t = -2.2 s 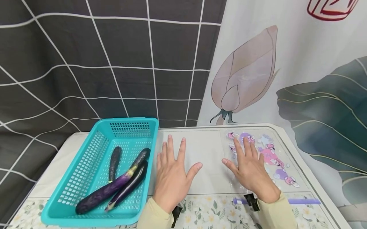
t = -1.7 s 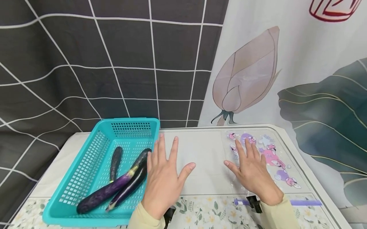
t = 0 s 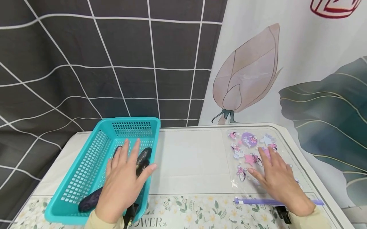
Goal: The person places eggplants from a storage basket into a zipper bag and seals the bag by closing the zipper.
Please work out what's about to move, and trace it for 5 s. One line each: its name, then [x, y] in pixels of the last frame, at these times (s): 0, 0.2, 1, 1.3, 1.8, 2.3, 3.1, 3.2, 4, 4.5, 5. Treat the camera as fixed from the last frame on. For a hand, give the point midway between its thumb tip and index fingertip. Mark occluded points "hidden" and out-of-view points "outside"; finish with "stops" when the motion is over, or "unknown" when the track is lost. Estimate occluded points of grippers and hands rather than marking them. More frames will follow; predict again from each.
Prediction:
long purple eggplant with yellow-green stem: [103, 192] [103, 192] [103, 192] [103, 192] [103, 192] [103, 192] [103, 192] [103, 192] [103, 192] [103, 192] [111, 184]
left hand: [149, 152] [144, 153] [132, 154] [130, 156] [128, 158] [126, 161] [125, 168] [124, 169] [126, 179] [126, 182] [125, 186]
right hand: [258, 159] [260, 160] [265, 167] [266, 171] [262, 186] [262, 195] [263, 199] stops

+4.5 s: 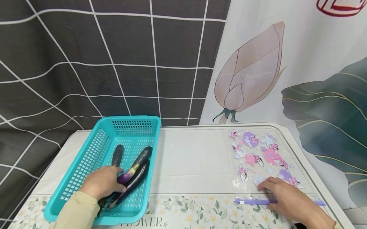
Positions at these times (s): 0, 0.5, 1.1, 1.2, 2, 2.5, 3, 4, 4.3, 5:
long purple eggplant with yellow-green stem: [112, 186] [112, 186] [112, 186] [112, 186] [111, 186] [111, 186] [112, 184] [114, 180] [114, 180] [117, 174]
clear cartoon-print zipper bag with purple zipper: [267, 163] [267, 163] [267, 163] [267, 163] [266, 163] [266, 162] [265, 161] [263, 161] [262, 160] [258, 160]
left hand: [126, 182] [125, 185] [125, 184] [126, 184] [124, 184] [125, 184] [125, 181] [123, 177] [122, 178] [119, 172]
right hand: [265, 201] [265, 202] [266, 202] [266, 201] [267, 198] [266, 194] [264, 191] [262, 189] [257, 186] [251, 183]

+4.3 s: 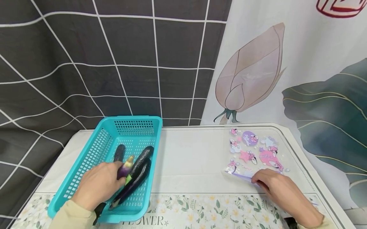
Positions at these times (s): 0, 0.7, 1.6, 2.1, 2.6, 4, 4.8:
long purple eggplant with yellow-green stem: [116, 178] [120, 172] [121, 166] [122, 162] [126, 158] [140, 154] [149, 155]
clear cartoon-print zipper bag with purple zipper: [262, 160] [258, 160] [257, 160] [256, 159] [255, 159] [251, 159] [247, 160]
left hand: [125, 176] [121, 171] [120, 160] [121, 158] [125, 156] [135, 157] [145, 161]
right hand: [258, 185] [252, 183] [248, 182] [246, 181] [244, 180] [238, 179] [234, 182]

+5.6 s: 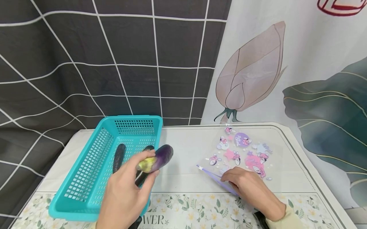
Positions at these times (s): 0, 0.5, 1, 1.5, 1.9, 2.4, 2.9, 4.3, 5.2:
long purple eggplant with yellow-green stem: [161, 156] [171, 161] [178, 164] [186, 168] [191, 171] [197, 176] [202, 179] [208, 183] [210, 183]
clear cartoon-print zipper bag with purple zipper: [244, 160] [241, 160] [238, 160] stops
left hand: [157, 163] [168, 169] [174, 174] [183, 176] [187, 180] [195, 185] [198, 188] [206, 194] [210, 194]
right hand: [230, 182] [227, 184] [224, 184] [223, 183] [222, 183] [223, 183] [222, 181] [220, 176] [221, 176]

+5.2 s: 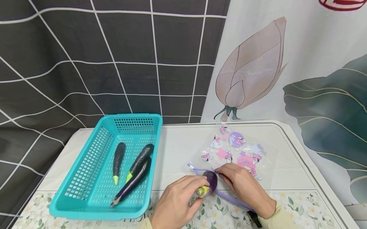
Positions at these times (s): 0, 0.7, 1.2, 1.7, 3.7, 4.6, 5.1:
long purple eggplant with yellow-green stem: [210, 181] [211, 180] [211, 179] [211, 177] [213, 174] stops

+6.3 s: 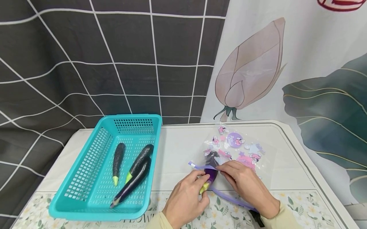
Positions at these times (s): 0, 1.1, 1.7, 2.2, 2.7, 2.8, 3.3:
long purple eggplant with yellow-green stem: [211, 169] [213, 167] [214, 166] [214, 164] [215, 163] stops

